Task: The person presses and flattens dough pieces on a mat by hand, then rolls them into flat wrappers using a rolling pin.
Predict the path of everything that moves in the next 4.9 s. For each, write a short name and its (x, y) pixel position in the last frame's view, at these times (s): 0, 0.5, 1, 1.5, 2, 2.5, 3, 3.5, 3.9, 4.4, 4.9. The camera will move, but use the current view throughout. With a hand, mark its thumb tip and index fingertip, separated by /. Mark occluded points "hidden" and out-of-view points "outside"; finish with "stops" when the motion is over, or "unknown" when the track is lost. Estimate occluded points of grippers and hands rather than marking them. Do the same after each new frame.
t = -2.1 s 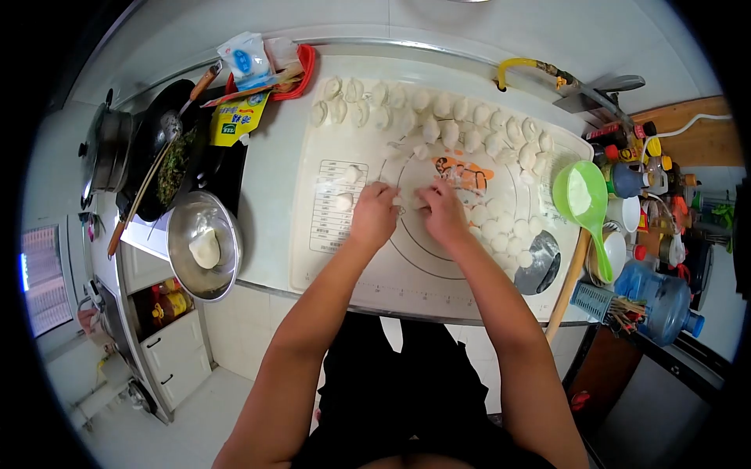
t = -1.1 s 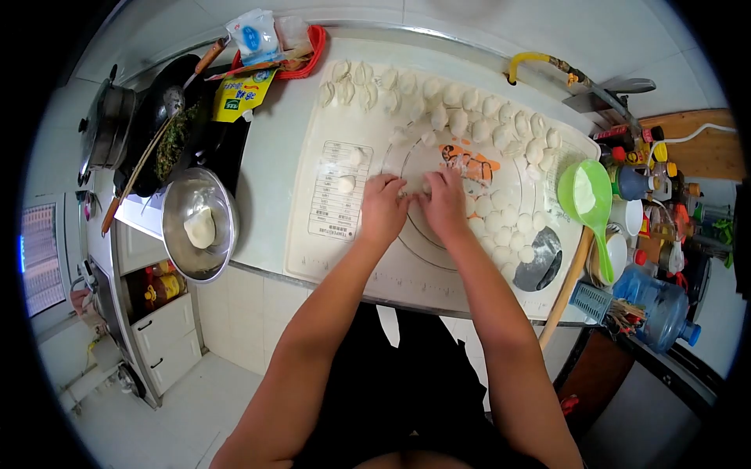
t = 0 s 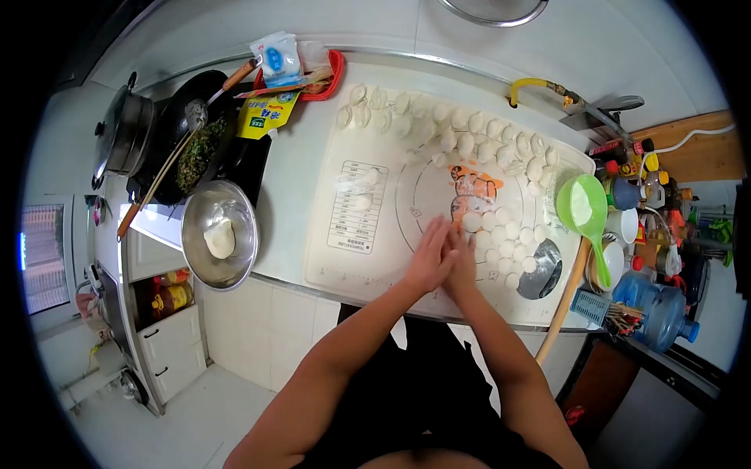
small dough piece: (363, 202) (370, 211) (377, 221) (368, 216) (372, 216) (364, 213) (351, 221) (356, 221) (370, 220) (388, 220) (406, 220)
small dough piece: (439, 161) (439, 161) (416, 200) (423, 201) (415, 202) (394, 199) (406, 204) (403, 203) (417, 216) (424, 228) (430, 240)
left hand: (445, 250)/(441, 225) (368, 219)/(369, 200) (378, 225)/(379, 215) (368, 225)/(368, 204) (377, 225)/(371, 203) (363, 213)/(362, 201) (348, 223)/(346, 209) (361, 230)/(354, 213) (370, 244)/(372, 233) (378, 219)/(359, 196) (354, 193)/(355, 188)
right hand: (433, 255)/(438, 228) (458, 209)/(463, 188) (417, 208)/(416, 194) (427, 211)/(424, 192) (415, 210)/(417, 199) (392, 206)/(393, 200) (407, 208)/(411, 198) (400, 212)/(406, 200) (416, 230)/(415, 224) (402, 229)/(411, 196) (373, 248)/(368, 225)

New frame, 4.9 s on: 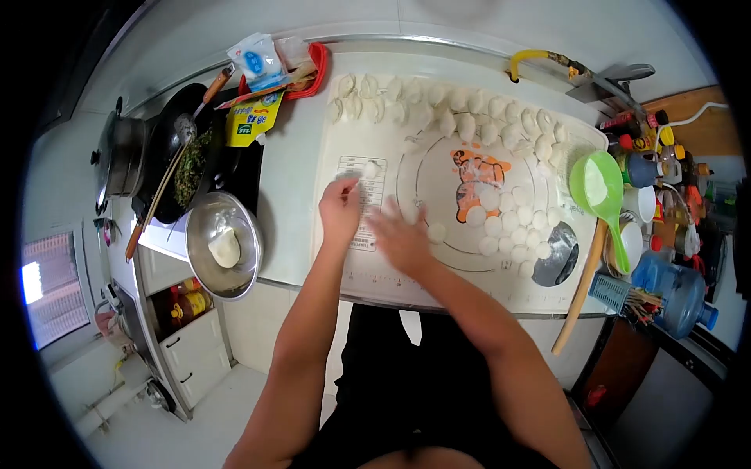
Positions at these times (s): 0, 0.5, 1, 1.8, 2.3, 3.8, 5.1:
small dough piece: (370, 170) (365, 180) (367, 191) (355, 199) (352, 202) (353, 206) (357, 228)
small dough piece: (411, 145) (396, 155) (397, 179) (388, 186) (381, 194) (406, 184) (420, 214)
left hand: (352, 190)/(353, 184) (367, 192)/(369, 173) (369, 195)/(366, 185) (357, 206)/(349, 192) (356, 209)/(344, 197) (359, 211)/(350, 195) (341, 219)/(327, 196)
right hand: (377, 245)/(370, 221) (399, 157)/(405, 137) (394, 181)/(392, 173) (386, 189)/(395, 177) (381, 199)/(380, 188) (407, 194)/(410, 180) (430, 203)/(439, 174)

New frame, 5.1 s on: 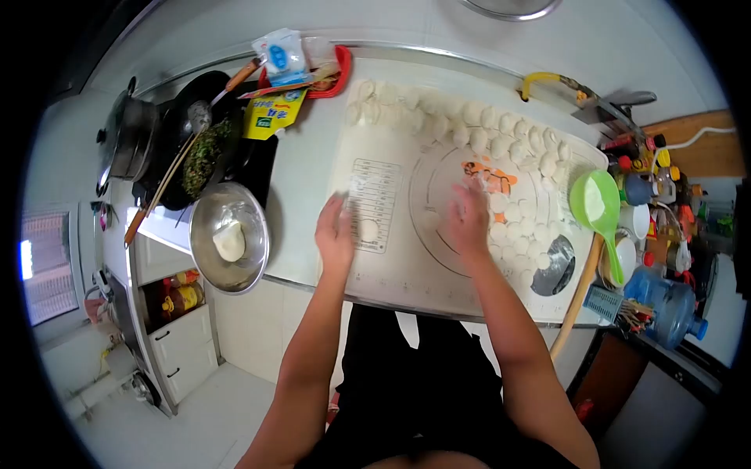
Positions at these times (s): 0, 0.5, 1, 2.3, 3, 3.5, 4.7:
wooden rolling pin: (578, 295) (578, 295) (578, 295) (578, 295) (578, 295) (578, 295) (563, 326)
left hand: (353, 219)/(340, 196) (478, 232)/(480, 198) (469, 257)/(477, 217) (434, 231)/(425, 191) (387, 190)/(369, 162) (411, 187)/(410, 160) (448, 217)/(443, 180)
right hand: (441, 210)/(450, 182) (487, 225)/(507, 201) (488, 242)/(517, 220) (500, 212)/(524, 186) (461, 258)/(485, 220) (428, 218)/(442, 185) (546, 353)/(559, 345)

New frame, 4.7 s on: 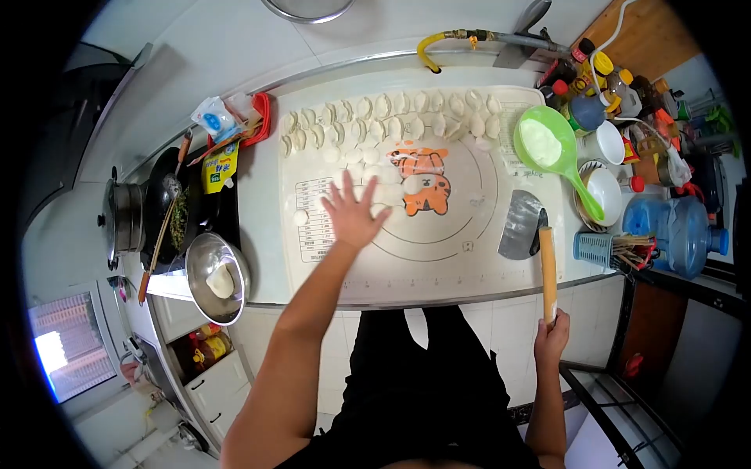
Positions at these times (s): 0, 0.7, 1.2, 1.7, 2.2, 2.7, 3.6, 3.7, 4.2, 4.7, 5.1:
wooden rolling pin: (549, 287) (462, 288) (389, 238) (392, 249) (390, 271) (393, 243) (386, 259) (390, 246) (384, 276) (384, 253) (385, 268)
round dough wrapper: (300, 218) (300, 218) (300, 218) (338, 236) (340, 245) (343, 230) (334, 242) (338, 234) (329, 248) (334, 240) (335, 247)
left hand: (388, 210)/(372, 178) (321, 219)/(312, 194) (311, 219)/(314, 205) (355, 240)/(356, 232) (352, 239)/(348, 234) (355, 234)/(351, 229) (339, 242)/(336, 240) (343, 233)/(339, 230) (330, 236)/(326, 236) (336, 232)/(335, 229) (331, 238)/(329, 235)
right hand: (541, 322)/(554, 309) (477, 300)/(476, 282) (398, 242)/(391, 229) (372, 247)/(385, 210) (368, 284)/(388, 250) (367, 228)/(387, 192) (362, 256)/(381, 222) (361, 242)/(380, 208) (363, 289)/(381, 256) (355, 251)/(372, 217) (354, 282)/(370, 246)

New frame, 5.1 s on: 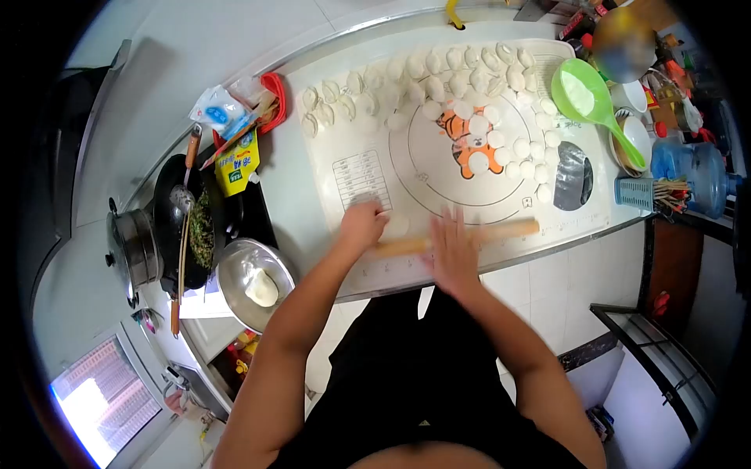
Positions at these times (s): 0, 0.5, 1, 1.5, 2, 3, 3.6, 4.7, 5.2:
wooden rolling pin: (453, 238) (451, 242) (446, 233) (470, 234) (468, 236) (469, 227) (470, 216) (464, 236) (465, 226)
round dough wrapper: (394, 225) (391, 226) (360, 192) (351, 183) stops
round dough wrapper: (478, 163) (478, 163) (478, 163) (420, 181) (418, 214) (416, 215) (415, 211) (403, 221) (403, 217)
left hand: (383, 216)/(379, 213) (377, 220)/(375, 223) (350, 188)/(344, 181) (410, 182)/(418, 170) (420, 204)/(420, 200) (414, 209)/(408, 207) (411, 211)/(404, 210) (393, 212)/(388, 210) (395, 214)/(389, 211)
right hand: (419, 258)/(433, 217) (419, 258)/(437, 220) (427, 245)/(435, 213) (458, 244)/(460, 227) (446, 252)/(460, 211) (438, 229)/(456, 191) (435, 216)/(452, 178) (437, 248)/(452, 212) (430, 227)/(446, 189)

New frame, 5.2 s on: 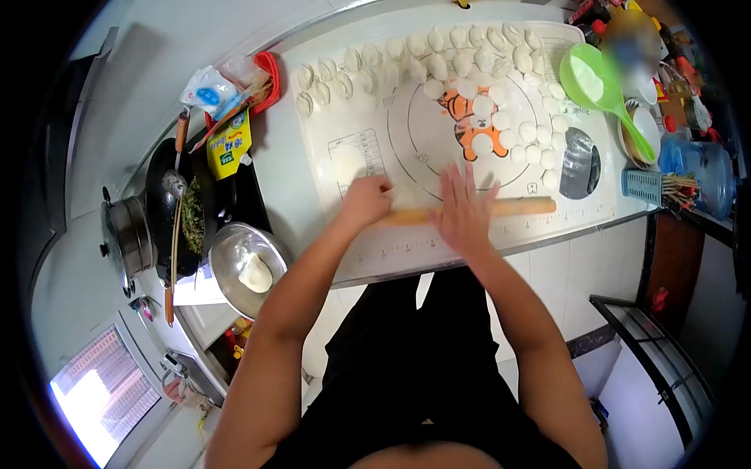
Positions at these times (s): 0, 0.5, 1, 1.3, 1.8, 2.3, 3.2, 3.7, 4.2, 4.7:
wooden rolling pin: (467, 211) (468, 216) (462, 232) (462, 217) (465, 227) (467, 226) (465, 228) (466, 203) (461, 223) (457, 222)
round dough wrapper: (401, 199) (407, 201) (396, 211) (396, 207) (380, 170) (362, 133) stops
round dough wrapper: hidden hidden hidden hidden hidden (418, 199) (411, 209) (406, 199) (399, 208) (391, 211)
left hand: (393, 196)/(387, 194) (400, 186)/(393, 183) (387, 199)/(381, 198) (387, 202)/(381, 199) (366, 115)/(366, 100) (397, 191)/(405, 182) (407, 198)/(401, 197) (402, 198)/(395, 194) (388, 198)/(383, 196) (382, 208)/(377, 206)
right hand: (430, 211)/(447, 171) (431, 222)/(447, 182) (435, 250)/(450, 211) (438, 233)/(446, 200) (451, 237)/(455, 220) (450, 235)/(454, 210) (440, 237)/(458, 200) (431, 189)/(450, 149) (433, 230)/(449, 190) (429, 226)/(443, 186)

